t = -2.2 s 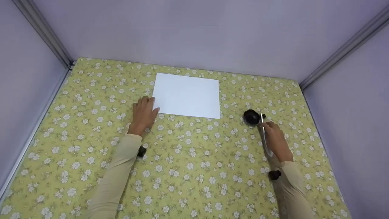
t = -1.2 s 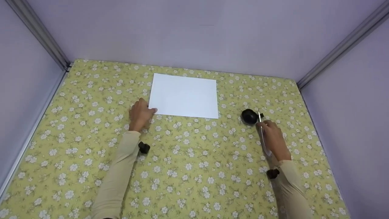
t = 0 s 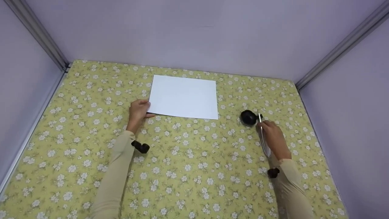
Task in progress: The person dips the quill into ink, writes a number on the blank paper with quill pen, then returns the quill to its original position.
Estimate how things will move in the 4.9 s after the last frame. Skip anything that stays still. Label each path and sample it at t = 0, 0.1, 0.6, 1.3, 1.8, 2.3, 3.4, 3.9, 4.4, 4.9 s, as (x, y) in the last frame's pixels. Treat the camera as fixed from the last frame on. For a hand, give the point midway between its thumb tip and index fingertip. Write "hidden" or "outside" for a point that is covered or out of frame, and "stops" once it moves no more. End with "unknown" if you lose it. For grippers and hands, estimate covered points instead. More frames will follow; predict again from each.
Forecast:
gray feather quill pen: (263, 135) (263, 136) (265, 136) (264, 136) (259, 136) (260, 126) (264, 122) (265, 116) (266, 113) (266, 112)
right hand: (258, 126) (258, 126) (260, 126) (262, 128) (263, 125) (263, 121) (259, 119) (257, 118) stops

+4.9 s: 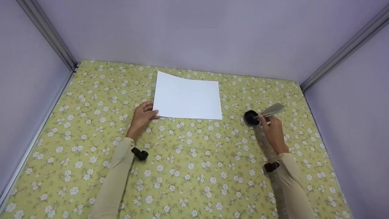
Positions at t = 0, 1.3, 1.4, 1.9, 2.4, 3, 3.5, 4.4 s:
gray feather quill pen: (269, 112) (269, 111) (269, 111) (269, 111) (269, 111) (270, 111) (260, 112) (248, 109)
right hand: (259, 115) (258, 114) (258, 114) (257, 114) (257, 115) (257, 113) (247, 115) (236, 112)

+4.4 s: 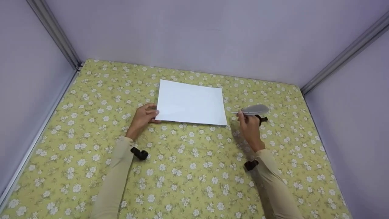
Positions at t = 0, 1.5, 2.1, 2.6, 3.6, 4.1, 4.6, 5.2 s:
gray feather quill pen: (250, 111) (239, 104) (234, 99) (228, 94) (219, 87) (217, 85) (212, 84) (211, 83)
right hand: (238, 113) (227, 107) (222, 101) (217, 98) (209, 91) (207, 89) (203, 88) (202, 88)

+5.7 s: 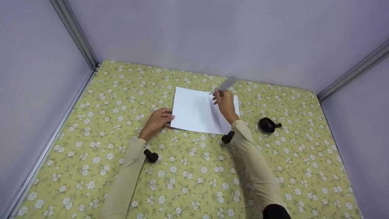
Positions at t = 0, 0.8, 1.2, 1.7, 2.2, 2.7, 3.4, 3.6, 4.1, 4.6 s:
gray feather quill pen: (224, 86) (221, 87) (219, 87) (219, 87) (218, 87) (218, 87) (217, 88) stops
right hand: (214, 90) (213, 91) (212, 91) (211, 92) (210, 93) (210, 93) (209, 94) (209, 94) (208, 95) (209, 97)

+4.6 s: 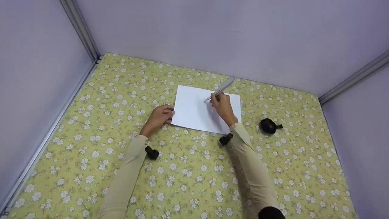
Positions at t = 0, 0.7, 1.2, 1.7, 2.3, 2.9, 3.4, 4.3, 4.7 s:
gray feather quill pen: (220, 89) (220, 91) (219, 93) (219, 94) (219, 94) (219, 97) (218, 98) stops
right hand: (211, 96) (211, 98) (210, 99) (210, 100) (210, 102) (210, 104) (210, 106) (210, 108) (211, 109)

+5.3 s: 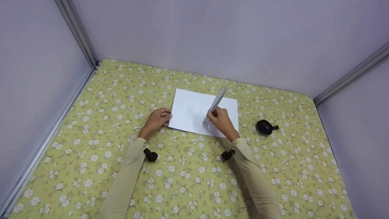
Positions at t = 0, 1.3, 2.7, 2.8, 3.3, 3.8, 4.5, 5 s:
gray feather quill pen: (215, 105) (218, 105) (223, 106) (223, 105) (224, 105) (225, 104) stops
right hand: (208, 112) (212, 115) (217, 115) (218, 114) (218, 114) (219, 113) stops

